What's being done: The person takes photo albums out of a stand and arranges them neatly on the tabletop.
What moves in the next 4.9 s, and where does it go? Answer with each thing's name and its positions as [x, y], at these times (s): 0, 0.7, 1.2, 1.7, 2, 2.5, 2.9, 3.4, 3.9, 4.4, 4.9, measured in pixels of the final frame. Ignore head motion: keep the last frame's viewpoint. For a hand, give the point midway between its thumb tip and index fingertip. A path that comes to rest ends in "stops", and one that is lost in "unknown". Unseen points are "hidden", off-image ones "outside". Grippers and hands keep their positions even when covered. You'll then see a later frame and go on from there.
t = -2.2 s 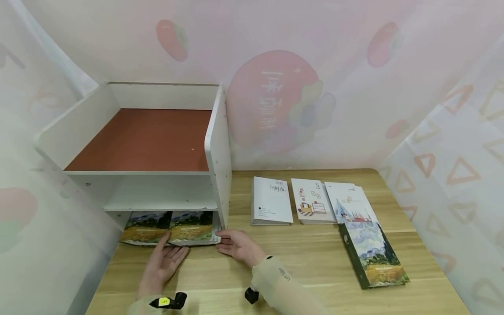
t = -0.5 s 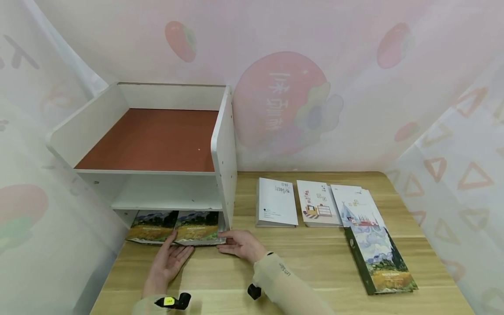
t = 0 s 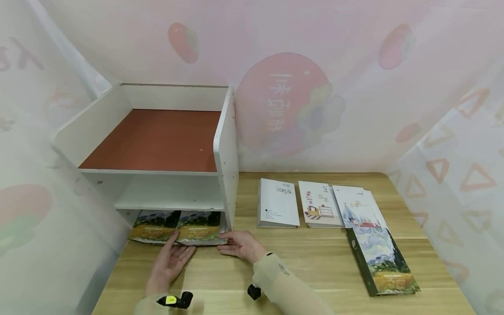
right hand: [214, 235] [214, 236] [214, 236] [212, 237] [213, 238] [211, 239] [210, 240] [210, 241] [210, 243] [210, 245] [207, 251]

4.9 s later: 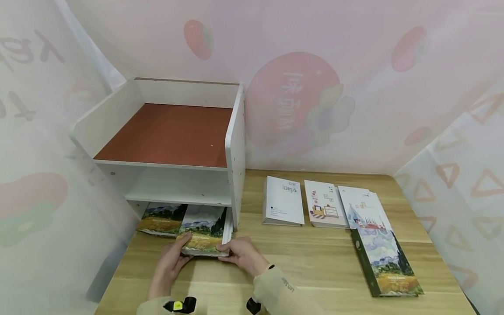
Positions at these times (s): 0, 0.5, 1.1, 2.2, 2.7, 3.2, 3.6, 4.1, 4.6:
photo album with wheat field and cypress painting cover: [206, 228] [202, 229] [201, 231] [197, 237] [196, 239] [195, 242] [196, 243] stops
left hand: [180, 236] [174, 237] [173, 239] [172, 248] [171, 250] [171, 254] [173, 256] [174, 258] [173, 262]
right hand: [213, 245] [215, 245] [210, 249] [207, 255] [204, 255] [207, 258] [208, 259] [212, 260] [211, 263]

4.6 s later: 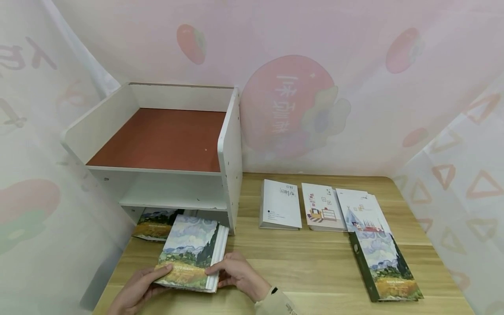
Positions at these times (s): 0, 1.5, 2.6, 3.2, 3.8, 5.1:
photo album with wheat field and cypress painting cover: [191, 252] [200, 254] [218, 258] [230, 258] [239, 259] [247, 258]
left hand: [168, 269] [173, 273] [184, 279] [196, 279] [208, 279] [217, 278]
right hand: [207, 269] [210, 271] [238, 271] [249, 271] [257, 269] [261, 269]

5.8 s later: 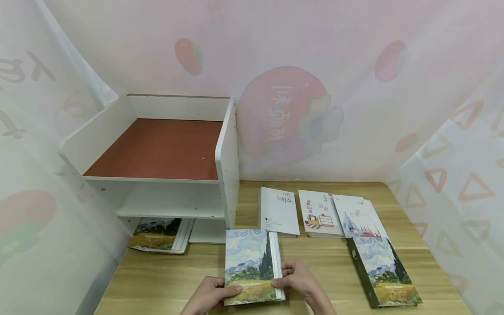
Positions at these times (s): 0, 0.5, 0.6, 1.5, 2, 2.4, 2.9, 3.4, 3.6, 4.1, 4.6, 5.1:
photo album with wheat field and cypress painting cover: [253, 266] [257, 264] [258, 264] [269, 261] [278, 260] [283, 259] [293, 259] [304, 260] [307, 260] [319, 261] [325, 263] [326, 266]
left hand: [223, 286] [228, 284] [229, 284] [239, 278] [247, 277] [254, 278] [266, 279] [276, 279] [279, 279] [293, 280] [302, 281] [302, 281]
right hand: [267, 278] [271, 277] [273, 277] [284, 271] [292, 270] [299, 269] [308, 269] [318, 271] [321, 270] [333, 271] [340, 273] [341, 280]

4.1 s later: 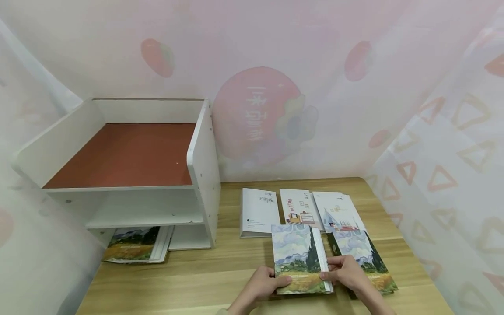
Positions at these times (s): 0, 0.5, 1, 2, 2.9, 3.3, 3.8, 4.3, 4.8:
photo album with wheat field and cypress painting cover: [300, 258] [307, 260] [307, 263] stops
left hand: [275, 280] [284, 280] [284, 280] [290, 280] [289, 276] [287, 270] [287, 270] [284, 269] [265, 265]
right hand: [315, 267] [321, 268] [322, 275] [322, 275] [322, 268] [322, 267] [324, 268] [324, 267] [322, 259]

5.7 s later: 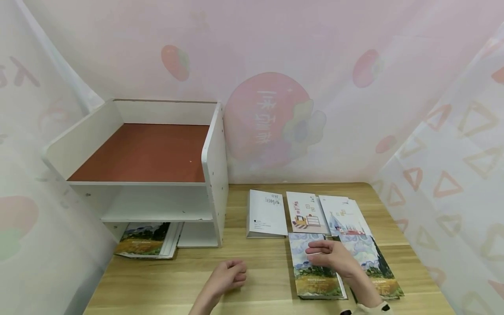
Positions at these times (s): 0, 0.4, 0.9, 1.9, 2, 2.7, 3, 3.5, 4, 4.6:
left hand: [238, 262] [214, 261] [177, 258] [123, 261] unknown
right hand: [302, 249] [280, 251] [256, 248] [228, 250] [222, 249] [203, 247] [196, 245] [174, 253] [170, 254] [166, 258]

